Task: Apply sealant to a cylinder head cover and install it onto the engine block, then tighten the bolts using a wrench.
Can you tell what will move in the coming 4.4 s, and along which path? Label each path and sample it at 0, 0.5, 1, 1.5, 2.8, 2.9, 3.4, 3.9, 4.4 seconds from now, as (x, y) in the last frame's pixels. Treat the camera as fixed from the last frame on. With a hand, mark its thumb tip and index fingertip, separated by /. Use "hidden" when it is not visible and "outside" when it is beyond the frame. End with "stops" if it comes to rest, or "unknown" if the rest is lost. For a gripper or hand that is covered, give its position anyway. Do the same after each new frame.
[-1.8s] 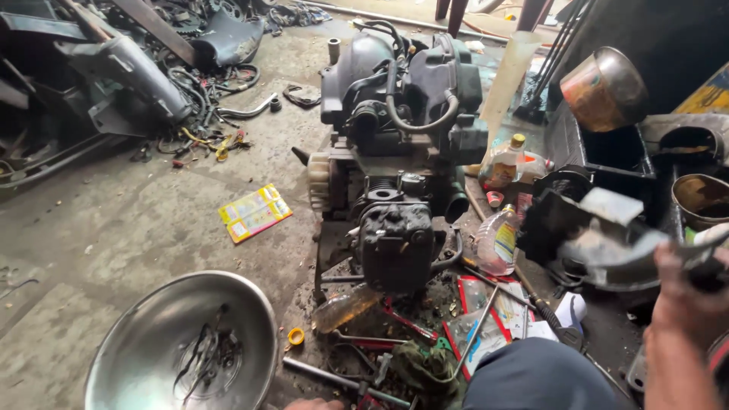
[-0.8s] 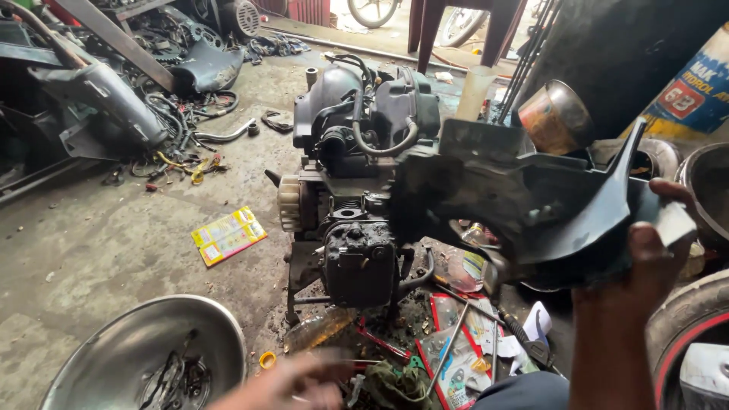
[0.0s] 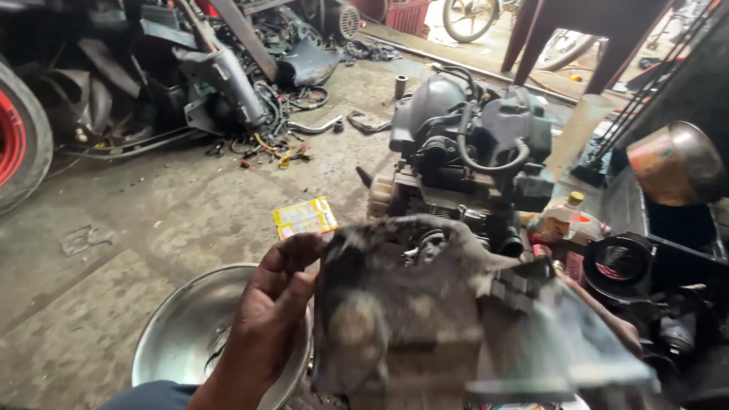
dusty black plastic engine shroud: (456, 319) (448, 321) (279, 334) (302, 322) (369, 407) (361, 374) (471, 219) (449, 223) (442, 218)
left hand: (300, 276)/(314, 241) (326, 306)/(322, 255) (143, 397)/(151, 348) (241, 324)/(266, 326) (338, 381)/(335, 343) (321, 375)/(320, 313) (352, 203)/(344, 161) (379, 222)/(377, 191) (376, 229)/(370, 198)
right hand: (548, 325)/(561, 264) (523, 268)/(514, 222) (435, 285)/(426, 249) (314, 402)/(298, 343) (373, 403)/(375, 382) (406, 374)/(402, 353) (614, 215)/(568, 196) (531, 222)/(516, 208) (516, 217)/(498, 207)

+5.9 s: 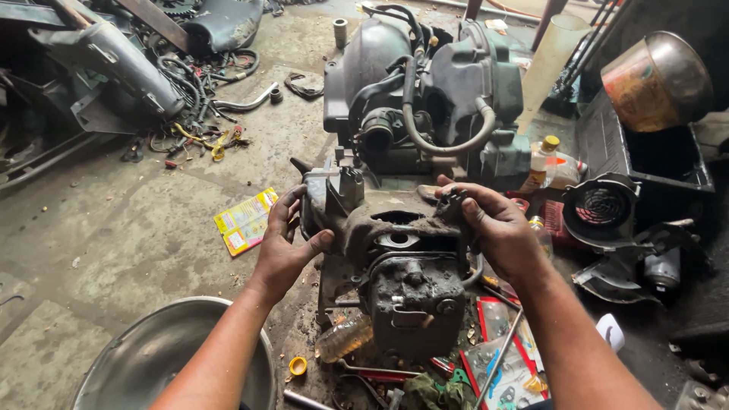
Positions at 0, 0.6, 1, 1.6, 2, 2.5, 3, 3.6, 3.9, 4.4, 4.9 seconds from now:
left hand: (329, 235)/(304, 188) (332, 241)/(307, 189) (331, 238)/(306, 185) (329, 225)/(304, 176) (332, 238)/(306, 190) (336, 241)/(311, 192) (335, 240)/(312, 195) (333, 241)/(315, 198) (334, 236)/(313, 194) (369, 275)/(320, 204) (363, 274)/(320, 200)

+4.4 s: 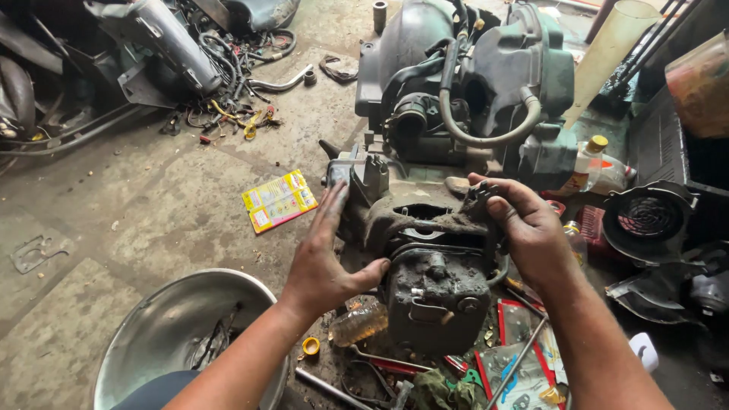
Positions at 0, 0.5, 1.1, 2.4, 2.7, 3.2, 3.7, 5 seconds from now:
steel T-handle socket wrench: hidden hidden hidden (87, 165) (87, 165) (87, 165) (66, 257) outside
left hand: (384, 263)/(340, 185) (378, 262)/(340, 181) (382, 261)/(345, 184) (381, 262)/(367, 207) (380, 266)/(368, 211) (325, 278)/(303, 237) (130, 271)/(163, 289) (481, 372)/(535, 382)
right hand: (489, 199)/(474, 181) (487, 206)/(476, 185) (472, 206)/(475, 192) (478, 200)/(479, 196) (475, 204)/(478, 199) (528, 184)/(517, 164) (663, 251)/(657, 227) outside

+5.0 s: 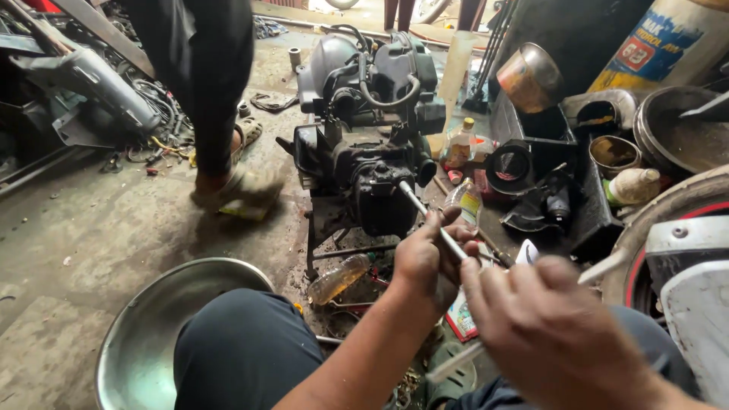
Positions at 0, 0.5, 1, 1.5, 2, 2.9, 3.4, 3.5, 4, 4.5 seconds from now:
steel T-handle socket wrench: (450, 239) (449, 233) (479, 228) (473, 229) (476, 232) (475, 237) (468, 240) (472, 235) (458, 233) (462, 251)
left hand: (430, 213)/(459, 211) (430, 200)/(458, 198) (440, 191)/(459, 199) (439, 194)/(461, 200) (435, 198)/(462, 203) (426, 196)/(453, 200) (432, 198)/(490, 203) (434, 196)/(491, 204) (440, 198)/(481, 212) (440, 204)/(466, 216)
right hand: (498, 314)/(482, 256) (470, 280)/(455, 249) (534, 274)/(528, 268) (525, 272)/(488, 225) (508, 249)/(509, 173) (546, 227)/(544, 206) (495, 284)/(519, 278) (484, 280)/(500, 273) (480, 320)/(494, 313) (502, 309)/(505, 262)

